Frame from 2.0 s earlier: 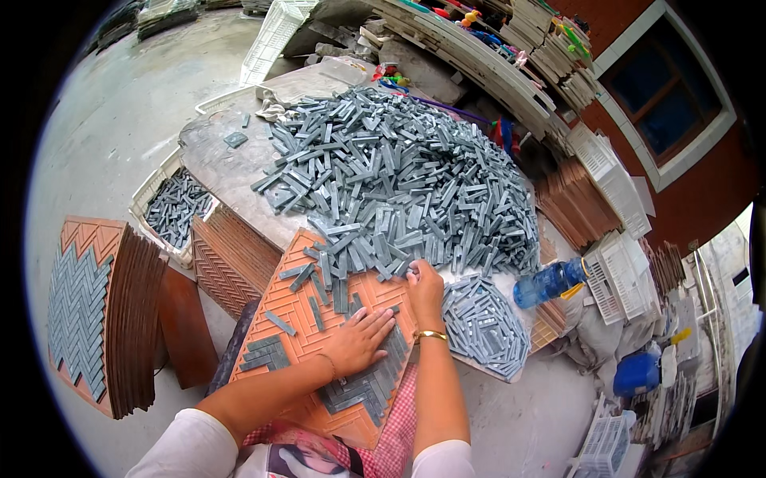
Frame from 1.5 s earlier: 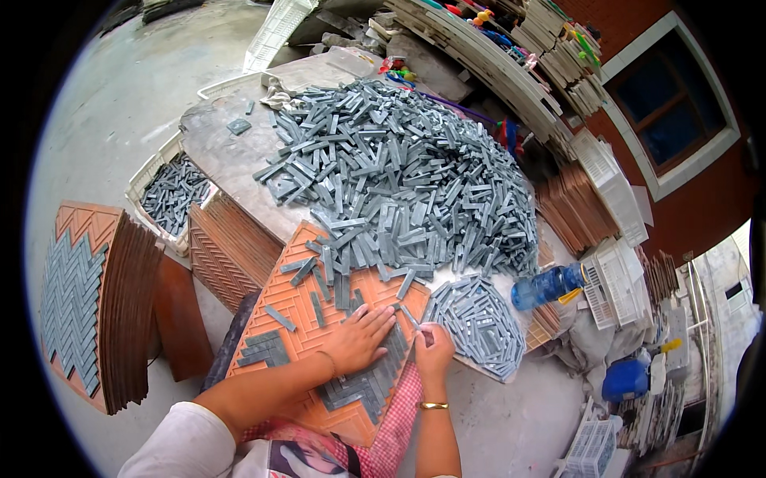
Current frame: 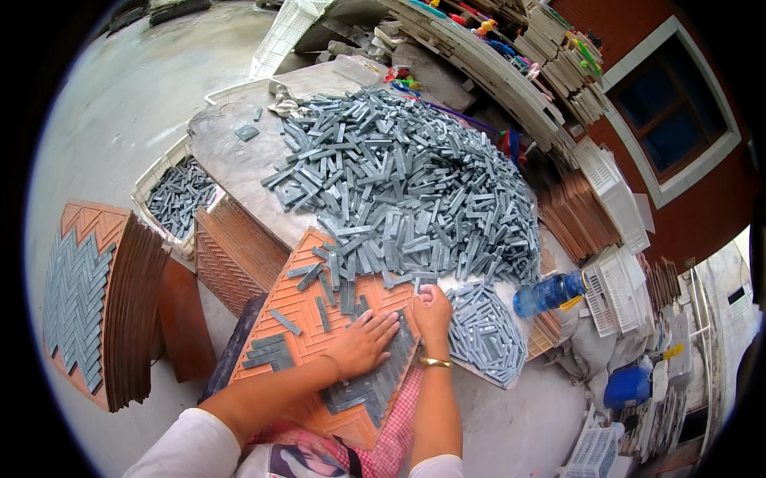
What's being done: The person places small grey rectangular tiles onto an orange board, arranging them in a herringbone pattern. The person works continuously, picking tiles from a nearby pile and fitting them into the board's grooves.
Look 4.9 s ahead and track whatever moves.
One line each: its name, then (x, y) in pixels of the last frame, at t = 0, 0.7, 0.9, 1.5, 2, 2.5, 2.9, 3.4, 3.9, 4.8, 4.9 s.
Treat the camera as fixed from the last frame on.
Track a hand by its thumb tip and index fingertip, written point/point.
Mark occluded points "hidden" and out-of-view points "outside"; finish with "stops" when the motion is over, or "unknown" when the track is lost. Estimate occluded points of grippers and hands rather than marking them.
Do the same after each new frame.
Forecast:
grey rectangular tile: (416, 287) (407, 317) (405, 319) (405, 319) (405, 319) hidden hidden hidden hidden hidden hidden
grey rectangular tile: hidden hidden hidden (383, 281) (383, 281) (383, 281) (383, 281) (384, 280) (371, 286) (368, 295) (367, 295)
left hand: (390, 355)/(397, 323) (388, 310)/(396, 291) (391, 289)/(393, 280) (385, 312)/(384, 302) (380, 305)/(383, 302) (356, 305)/(362, 298) (237, 319)/(240, 315) (242, 323)/(244, 318) stops
right hand: (413, 296)/(420, 291) (413, 322)/(414, 315) (407, 322)/(410, 315) (418, 328)/(419, 322) (413, 325)/(415, 317) (397, 305)/(397, 300) (397, 302)/(396, 301) (381, 291)/(396, 283) (386, 297)/(389, 291) (383, 299)/(380, 288) (381, 300)/(378, 285)

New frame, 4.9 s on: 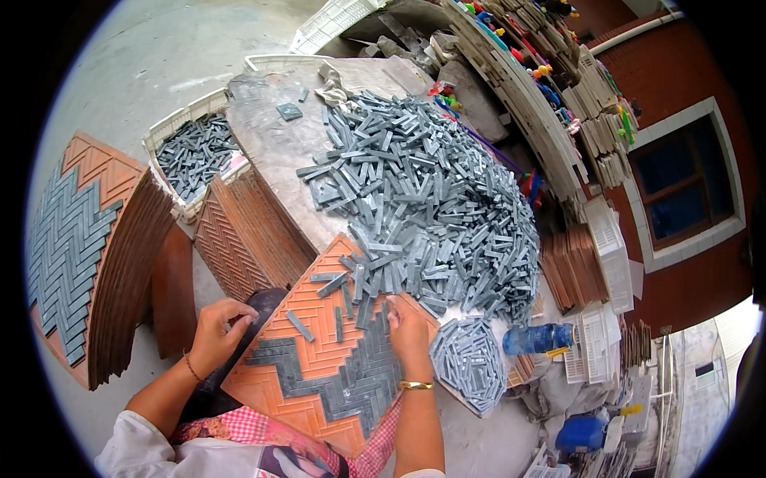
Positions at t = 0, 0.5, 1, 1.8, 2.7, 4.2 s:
grey rectangular tile: (366, 313) (366, 313) (369, 311) (315, 374) (329, 370) hidden
grey rectangular tile: (339, 324) (339, 324) (339, 324) (339, 324) (335, 331) (329, 364)
left hand: (246, 319)/(251, 314) (248, 324)/(252, 319) (250, 327)/(254, 323) (274, 360)/(277, 354) (306, 388)/(312, 377) (307, 380)/(315, 364)
right hand: (390, 317)/(390, 302) (369, 314)/(377, 309) (370, 314)/(373, 313) (320, 372)/(320, 366) (336, 343)/(342, 330) (338, 361)/(341, 352)

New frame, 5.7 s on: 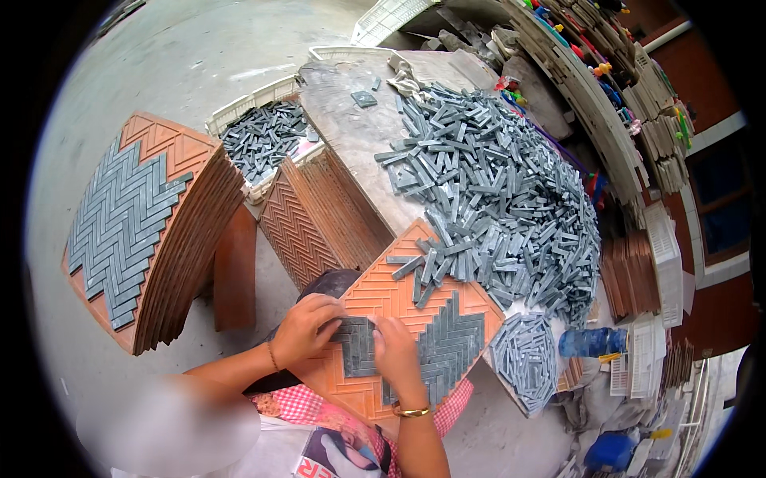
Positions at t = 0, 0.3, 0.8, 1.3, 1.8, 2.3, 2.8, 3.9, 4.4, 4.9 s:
grey rectangular tile: (408, 268) (412, 265) (363, 314) (358, 312) (360, 312) (360, 312) (360, 312) hidden hidden hidden
grey rectangular tile: (401, 259) (401, 259) (401, 259) (401, 259) (400, 260) (390, 275) (367, 303) stops
grey rectangular tile: hidden hidden (416, 284) (416, 284) (416, 284) (416, 284) (416, 284) (416, 284) (402, 296) (383, 318)
left hand: (336, 323)/(342, 313) (340, 318)/(345, 310) (323, 306)/(327, 297) (338, 318)/(341, 310) (343, 320)/(344, 316) (341, 321)/(341, 316) (336, 321)/(338, 315) (352, 307)/(358, 296) unknown
right hand: (374, 335)/(374, 315) (395, 281)/(409, 273) (370, 321)/(374, 309) (363, 316)/(365, 305) (410, 269)/(409, 257) (398, 282)/(397, 276) (381, 308)/(382, 302) (404, 307)/(421, 299) (397, 307)/(406, 298) (382, 327)/(387, 320)

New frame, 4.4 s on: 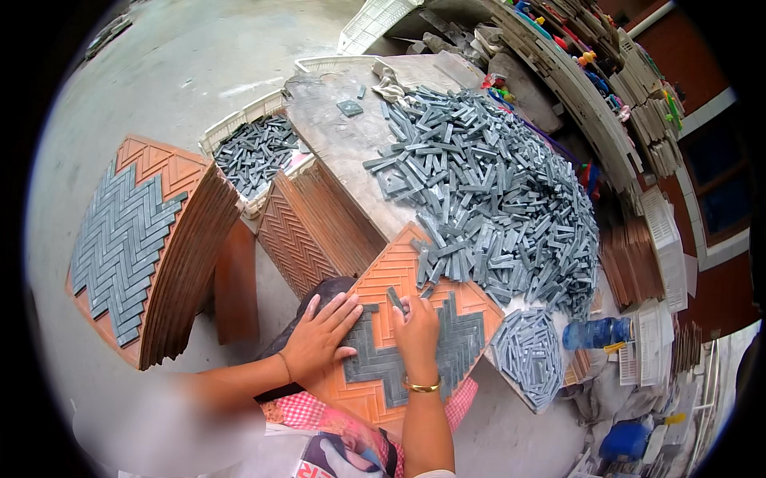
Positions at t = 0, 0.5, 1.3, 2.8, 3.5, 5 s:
grey rectangular tile: (395, 300) (377, 323) hidden hidden hidden hidden
grey rectangular tile: (425, 295) (425, 295) (425, 295) (388, 324) (383, 321) hidden
right hand: (394, 311)/(402, 301) (380, 332)/(385, 324) (393, 322)/(399, 318) (379, 324)/(387, 316) (385, 317)/(384, 300) (418, 349)/(431, 345)

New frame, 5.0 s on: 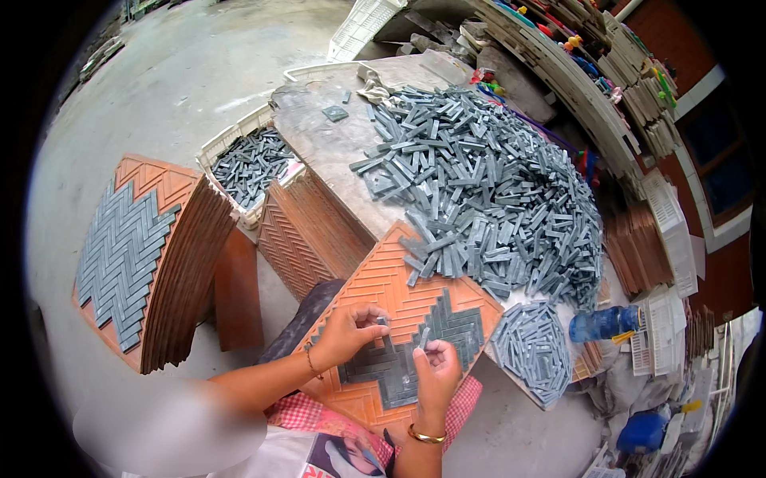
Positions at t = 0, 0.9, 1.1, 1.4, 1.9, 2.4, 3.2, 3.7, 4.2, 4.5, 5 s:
dark grey rectangular tile: (385, 335) (334, 291) hidden hidden hidden hidden hidden hidden hidden hidden hidden
grey rectangular tile: (424, 339) (394, 318) (376, 315) (379, 321) (373, 322) (373, 322) (373, 322) hidden hidden hidden hidden
grey rectangular tile: hidden hidden hidden hidden (406, 244) (377, 294) (328, 303) (367, 335) (387, 339) stops
grey rectangular tile: hidden hidden hidden hidden (422, 271) (401, 304) (399, 322) (398, 333) stops
left hand: (387, 330)/(388, 319) (326, 291)/(332, 284) (350, 319)/(354, 312) (367, 324)/(370, 315) (403, 272)/(409, 262) (359, 294)/(362, 284) (313, 311)/(313, 300) (349, 342)/(354, 331) (373, 348)/(374, 340) (373, 344)/(374, 337) (373, 341)/(377, 335)
right hand: (414, 349)/(427, 344) (386, 328)/(398, 323) (378, 324)/(388, 321) (380, 321)/(384, 323) (424, 278)/(433, 277) (405, 315)/(409, 305) (383, 340)/(387, 327) (414, 333)/(421, 324) (417, 371)/(421, 369) stops

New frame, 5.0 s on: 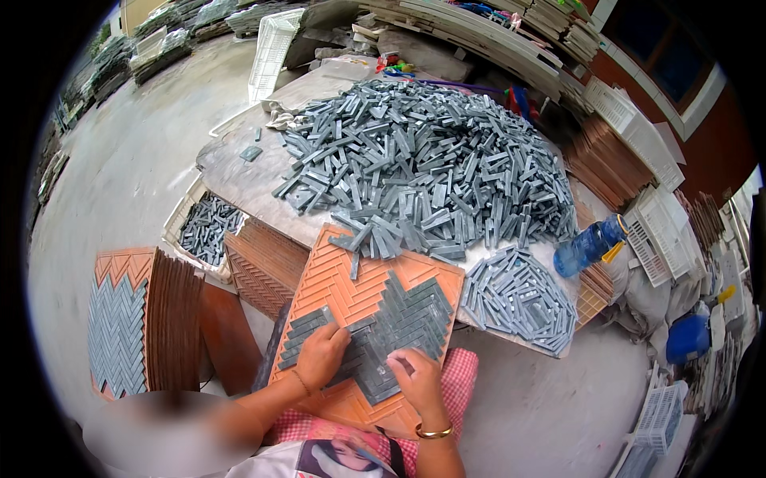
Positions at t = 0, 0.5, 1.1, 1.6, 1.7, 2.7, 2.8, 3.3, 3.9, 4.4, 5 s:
grey rectangular tile: hidden hidden (352, 242) (363, 248) (362, 259) (373, 316) (376, 316) hidden hidden hidden hidden
grey rectangular tile: (354, 266) (354, 266) (354, 266) (354, 266) (354, 266) (354, 266) (354, 266) (354, 277) (350, 305) (345, 307) hidden
left hand: (347, 343)/(347, 336) (362, 353)/(362, 315) (370, 342)/(366, 318) (395, 373)/(381, 318) (392, 377)/(383, 325) (368, 369)/(359, 326) (373, 365)/(363, 323) (366, 362)/(353, 320) (330, 350)/(323, 321) (328, 349)/(322, 324) (346, 342)/(338, 306)
right hand: (391, 359)/(394, 356) (400, 359)/(402, 356) (401, 344)/(403, 340) (375, 268)/(384, 257) (377, 279)/(384, 268) (378, 311)/(376, 306) (377, 297)/(377, 292) (359, 288)/(364, 281) (357, 313)/(359, 306) (343, 308)/(345, 295) (376, 309)/(376, 296)

